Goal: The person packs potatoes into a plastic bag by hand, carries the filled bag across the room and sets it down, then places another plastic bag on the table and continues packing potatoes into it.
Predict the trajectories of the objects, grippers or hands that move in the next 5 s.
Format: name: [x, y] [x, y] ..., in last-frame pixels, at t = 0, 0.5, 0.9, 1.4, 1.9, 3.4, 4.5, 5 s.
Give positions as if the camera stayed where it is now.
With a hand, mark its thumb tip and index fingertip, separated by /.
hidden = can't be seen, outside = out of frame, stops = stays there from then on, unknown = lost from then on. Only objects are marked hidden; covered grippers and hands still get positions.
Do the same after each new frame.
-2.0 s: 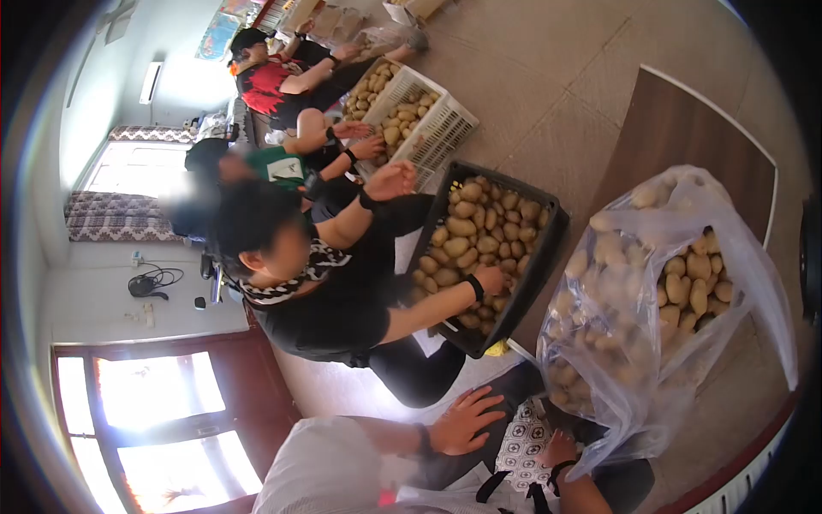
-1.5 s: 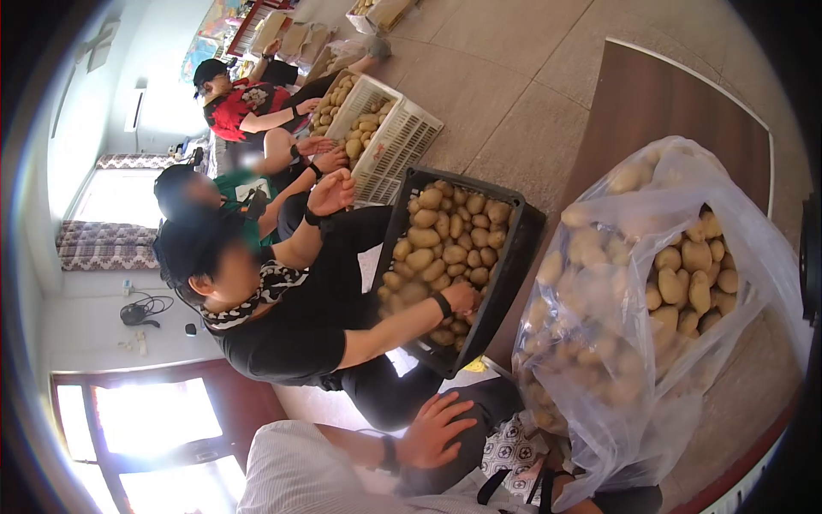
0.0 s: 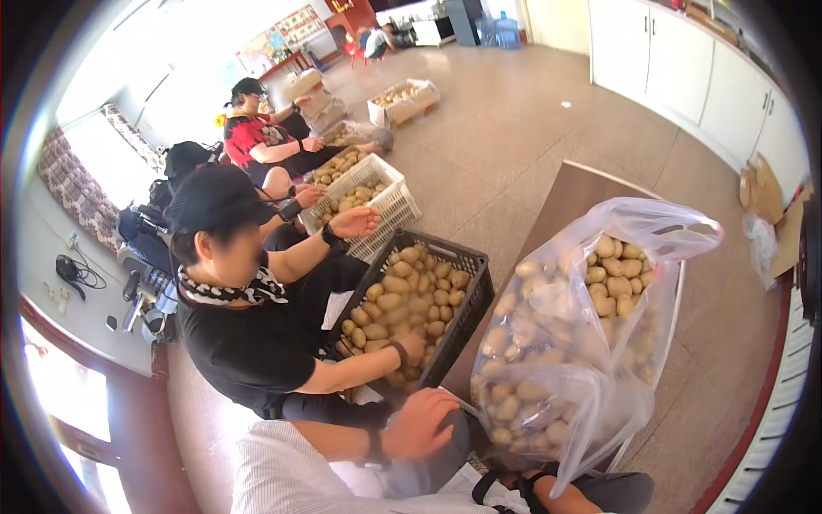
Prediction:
translucent plastic bag of potatoes: [578, 334] [578, 334] [578, 334] [578, 334] [578, 334] [578, 334] [573, 342] [572, 352]
right hand: [502, 443]/[513, 434] [505, 457]/[513, 445] [505, 467]/[509, 455] [492, 455]/[493, 444] [484, 451]/[486, 440] [514, 455]/[512, 448] [478, 488]/[480, 477] [559, 476]/[584, 453]

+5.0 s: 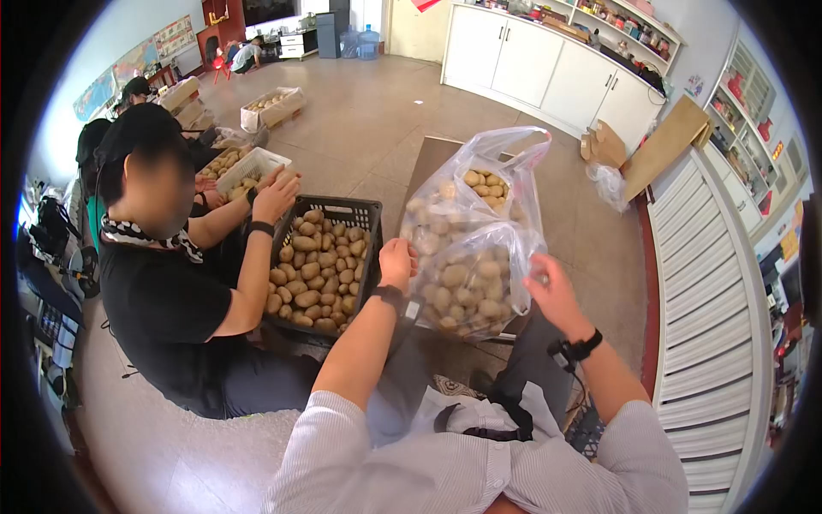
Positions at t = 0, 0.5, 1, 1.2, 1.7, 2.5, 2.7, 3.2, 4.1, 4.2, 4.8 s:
left hand: [403, 238]/[411, 240] [434, 243]/[436, 243] [442, 275]/[439, 272] [438, 276]/[433, 267] [434, 280]/[429, 266] [428, 273]/[429, 259] [438, 283]/[449, 262] [429, 292]/[426, 280] [414, 278]/[399, 247] [410, 279]/[393, 249] [447, 263]/[439, 244]
right hand: [522, 283]/[527, 262] [471, 278]/[471, 267] [451, 311]/[454, 306] [461, 292]/[460, 274] [473, 288]/[479, 279] [499, 293]/[507, 296] [507, 326]/[511, 328] [493, 228]/[492, 249] [496, 168]/[498, 163] [500, 176]/[502, 172] [504, 218]/[511, 202]

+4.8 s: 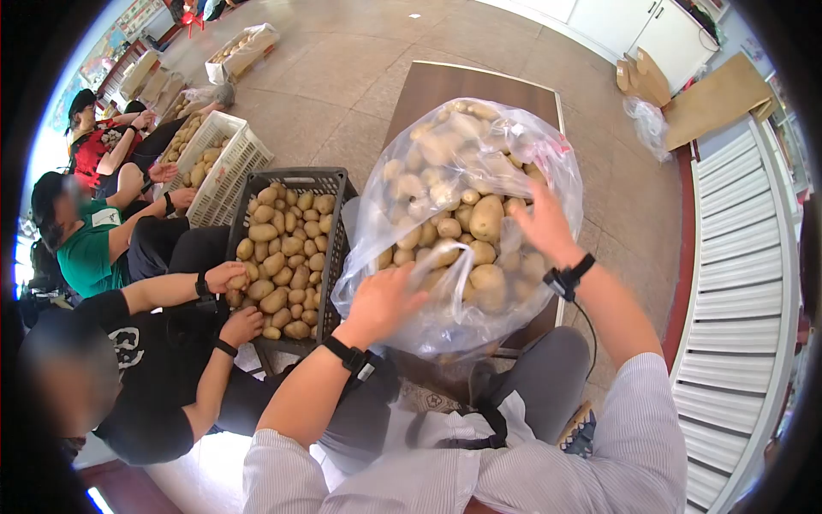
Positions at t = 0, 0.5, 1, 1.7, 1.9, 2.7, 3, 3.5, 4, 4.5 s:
translucent plastic bag of potatoes: [465, 225] [458, 240] [449, 252] [451, 241] [450, 227] [459, 241] [461, 247] [448, 255] stops
left hand: [418, 294]/[408, 262] [419, 337]/[422, 326] [446, 372]/[444, 337] [445, 356]/[450, 350] [444, 356]/[449, 350] [449, 354]/[450, 345] [456, 358]/[468, 338] [460, 378]/[467, 351] [445, 330]/[441, 307] [436, 306]/[428, 292]
right hand: [512, 212]/[526, 183] [498, 344]/[500, 332] [503, 261]/[512, 242] [487, 132]/[486, 128] [461, 127]/[460, 115] [514, 291]/[529, 252] [541, 314]/[550, 290] [467, 337]/[470, 310] [482, 301]/[482, 276] [475, 287]/[483, 261]

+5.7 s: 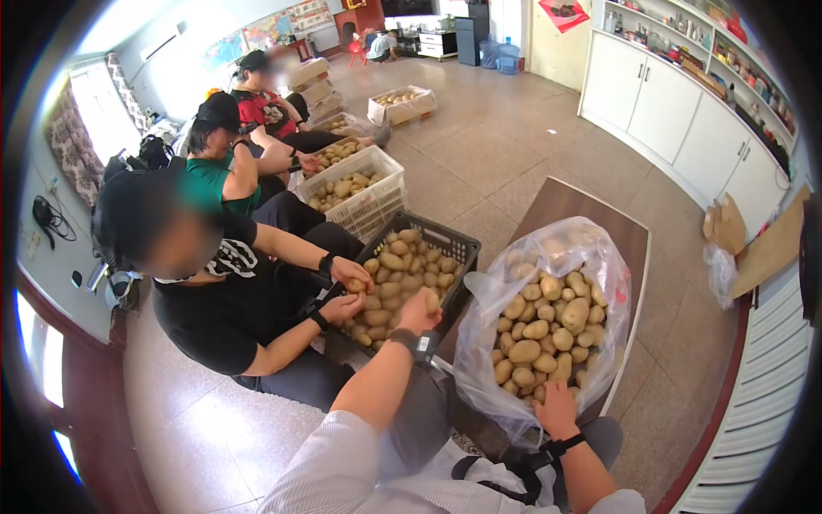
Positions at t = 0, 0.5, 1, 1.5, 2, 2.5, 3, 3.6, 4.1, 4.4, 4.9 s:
oval yellow-brown potato: hidden hidden hidden [542, 368] [521, 354] [433, 306] [420, 306] hidden hidden hidden hidden
oval yellow-brown potato: hidden hidden hidden hidden hidden hidden [541, 364] [547, 361] [534, 342] [503, 350] [451, 315]
left hand: [425, 285]/[431, 290] [405, 291]/[409, 294] [417, 292]/[420, 294] [512, 332]/[511, 334] [506, 328]/[510, 340] [427, 283]/[436, 292] [413, 282]/[419, 292] [408, 290]/[415, 300] [499, 316]/[499, 322] [506, 326]/[507, 332] [448, 292]/[452, 300]
right hand: [537, 401]/[548, 382] [536, 401]/[550, 385] [541, 397]/[553, 380] [537, 367]/[544, 356] [516, 366]/[522, 350] [553, 371]/[564, 352] [540, 371]/[549, 350] [542, 364]/[554, 348] [527, 341]/[540, 333] [496, 356]/[508, 337] [519, 387]/[529, 366]

